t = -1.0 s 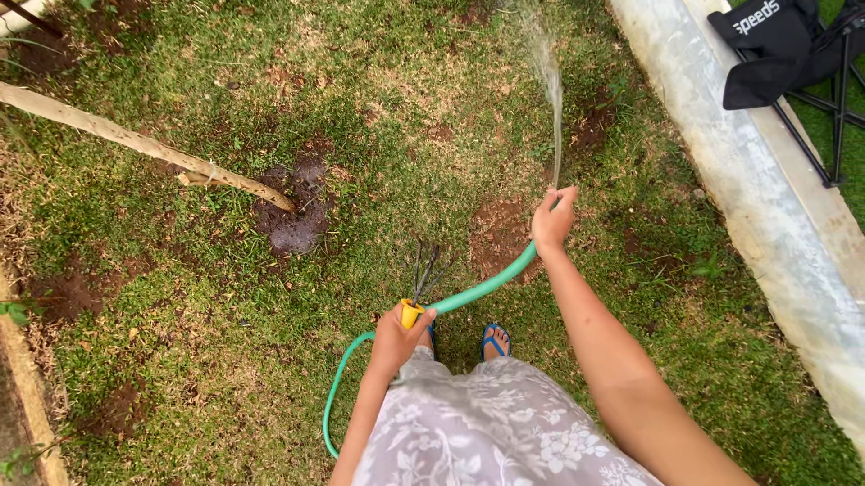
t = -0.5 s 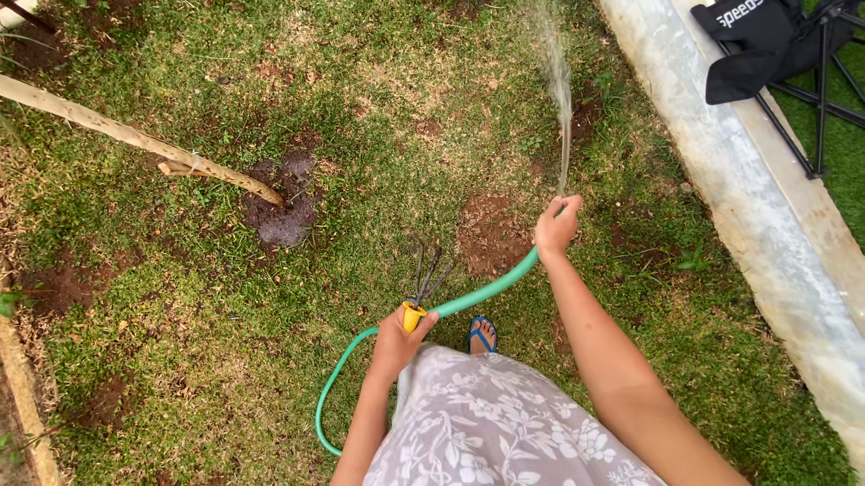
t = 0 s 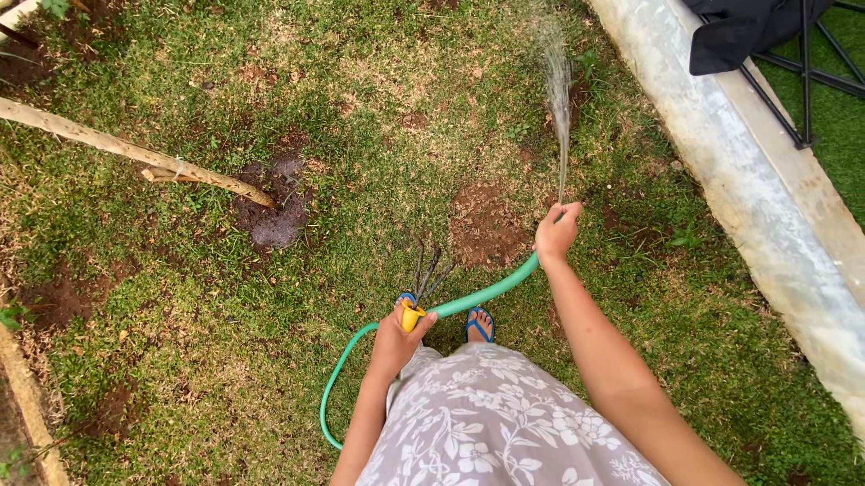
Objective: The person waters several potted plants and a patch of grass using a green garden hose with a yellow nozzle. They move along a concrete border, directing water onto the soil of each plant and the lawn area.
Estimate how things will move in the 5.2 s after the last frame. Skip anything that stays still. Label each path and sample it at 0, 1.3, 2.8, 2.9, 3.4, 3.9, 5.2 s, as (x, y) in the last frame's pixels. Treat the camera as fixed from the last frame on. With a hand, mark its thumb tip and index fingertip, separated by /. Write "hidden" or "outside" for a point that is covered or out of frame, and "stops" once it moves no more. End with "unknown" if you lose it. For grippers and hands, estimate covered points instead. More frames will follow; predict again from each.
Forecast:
green garden hose: (484, 294) (496, 303) (522, 314) (521, 317) (512, 324) (518, 348) (547, 378)
yellow-handled hand cultivator: (419, 296) (432, 297) (457, 315) (455, 319) (446, 331) (452, 348) (482, 373)
left hand: (434, 316)/(417, 323) (446, 318)/(426, 327) (475, 338)/(460, 345) (475, 341)/(459, 349) (466, 351)/(450, 363) (469, 373)/(452, 381) (497, 399)/(484, 400)
right hand: (556, 202)/(559, 212) (573, 223)/(575, 230) (543, 213)/(550, 220) (541, 216)/(548, 223) (542, 219)/(549, 225) (577, 252)/(584, 261) (616, 288)/(621, 297)

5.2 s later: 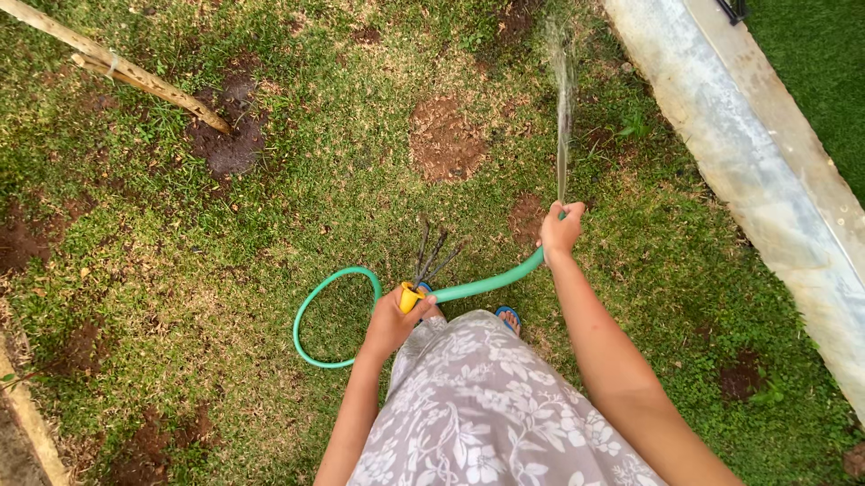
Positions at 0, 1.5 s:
green garden hose: (487, 285) (526, 322)
yellow-handled hand cultivator: (419, 278) (462, 328)
left hand: (433, 301)/(423, 304) (482, 348)/(467, 356)
right hand: (556, 201)/(562, 210) (546, 216)/(556, 223)

